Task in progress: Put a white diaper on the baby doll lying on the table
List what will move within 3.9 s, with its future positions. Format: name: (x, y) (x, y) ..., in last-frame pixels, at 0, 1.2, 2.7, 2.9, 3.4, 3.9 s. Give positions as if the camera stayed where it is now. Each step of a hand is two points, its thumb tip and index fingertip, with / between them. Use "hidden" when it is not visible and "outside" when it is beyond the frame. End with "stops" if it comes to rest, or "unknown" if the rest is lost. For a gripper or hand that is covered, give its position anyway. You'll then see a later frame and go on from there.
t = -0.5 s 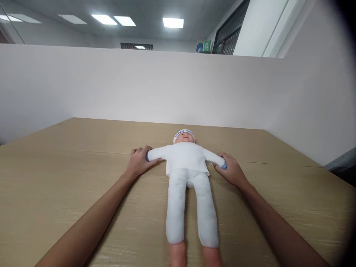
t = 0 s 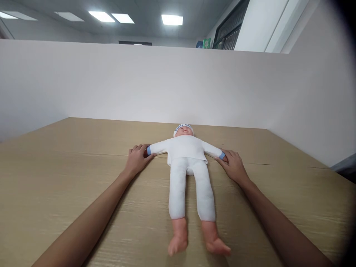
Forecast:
left hand: (155, 153)/(151, 147) (142, 149)/(145, 150) (144, 148)/(146, 150) (143, 147)/(145, 150) (147, 155)/(145, 150) (146, 165)/(144, 158)
right hand: (217, 157)/(218, 150) (228, 157)/(225, 156) (228, 155)/(225, 156) (228, 155)/(225, 156) (228, 155)/(225, 156) (235, 165)/(233, 159)

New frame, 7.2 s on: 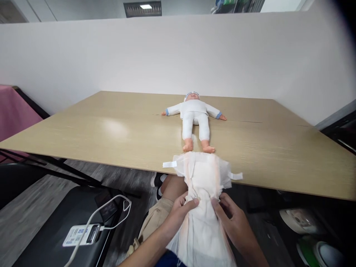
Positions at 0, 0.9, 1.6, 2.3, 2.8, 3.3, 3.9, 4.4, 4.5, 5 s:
baby doll in white outfit: (195, 112) (195, 112) (195, 112) (193, 107) (198, 103) (194, 99) (194, 109) stops
white diaper: (202, 208) (202, 178) (200, 179) (201, 185) (192, 147) (191, 131) (192, 128) stops
left hand: (200, 199)/(203, 195) (181, 151)/(183, 148) (188, 141)/(209, 141) (205, 126)/(213, 121) (208, 98)/(213, 93) (205, 87)/(210, 86) (199, 120)/(205, 108) (174, 138)/(187, 133) (172, 138)/(186, 134) (170, 136)/(185, 136)
right hand: (212, 200)/(212, 199) (195, 174)/(190, 159) (194, 173)/(189, 157) (191, 165)/(187, 150) (185, 131)/(183, 125) (186, 116)/(185, 115) (201, 115)/(202, 108) (215, 138)/(206, 136) (216, 139)/(207, 137) (217, 136)/(208, 137)

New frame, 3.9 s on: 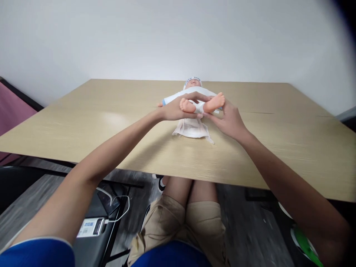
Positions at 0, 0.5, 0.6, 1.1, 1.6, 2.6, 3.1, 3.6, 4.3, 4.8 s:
white diaper: (192, 128) (192, 128) (192, 128) (192, 128) (193, 127) (196, 105) (193, 107) (195, 111) (194, 113) (195, 116)
left hand: (202, 119)/(210, 103) (173, 137)/(187, 131) (171, 136)/(186, 132) (169, 134)/(185, 134) (170, 135)/(184, 134) (186, 96)/(184, 101) (184, 94)/(183, 100) unknown
right hand: (204, 112)/(206, 103) (220, 136)/(209, 134) (220, 137)/(210, 134) (222, 134)/(211, 135) (206, 134)/(201, 126) (211, 98)/(207, 101) (201, 96)/(200, 102) (209, 99)/(212, 94) (209, 113)/(206, 103) (214, 116)/(221, 120)

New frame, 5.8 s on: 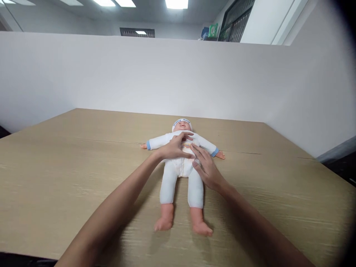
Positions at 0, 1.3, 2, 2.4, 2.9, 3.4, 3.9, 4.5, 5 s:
left hand: (193, 157)/(194, 136) (175, 140)/(172, 148) (180, 173)/(174, 174) (183, 177)/(174, 176) (180, 175)/(178, 174) (180, 174)/(175, 165) (180, 172)/(172, 162) (180, 172)/(182, 166) (180, 169)/(180, 167)
right hand: (194, 160)/(190, 146) (173, 146)/(178, 151) (181, 171)/(184, 171) (189, 175)/(192, 180) (185, 181)/(186, 177) (187, 175)/(192, 172) (191, 172)/(198, 170) (191, 170)/(193, 171) (190, 172)/(192, 173)

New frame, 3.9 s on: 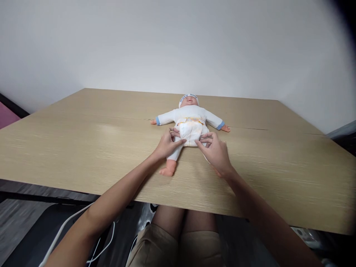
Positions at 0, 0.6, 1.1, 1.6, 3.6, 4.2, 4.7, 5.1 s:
baby doll in white outfit: (190, 123) (190, 123) (190, 123) (190, 123) outside outside outside outside
white diaper: (190, 133) (190, 132) (190, 133) (190, 132) outside outside outside outside
left hand: (186, 140)/(179, 132) (186, 138)/(188, 135) (186, 136)/(186, 136) (182, 133)/(178, 132) outside outside/(88, 259) unknown
right hand: (196, 140)/(202, 139) (196, 138)/(198, 140) (195, 139)/(196, 142) (198, 138)/(199, 139) outside/(198, 247) outside outside outside

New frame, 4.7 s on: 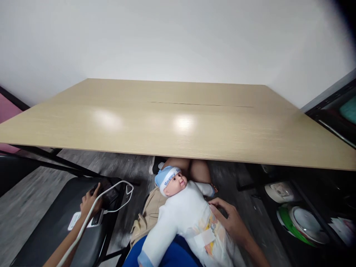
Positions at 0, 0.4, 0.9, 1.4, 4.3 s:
baby doll in white outfit: (195, 220) (195, 222) (196, 222) (196, 222) (184, 215)
white diaper: (210, 237) (210, 237) (210, 238) (210, 237) (202, 170)
right hand: (211, 205)/(208, 207) (212, 206)/(208, 207) (213, 206)/(209, 205) (215, 211)/(213, 213) (209, 192)/(218, 186)

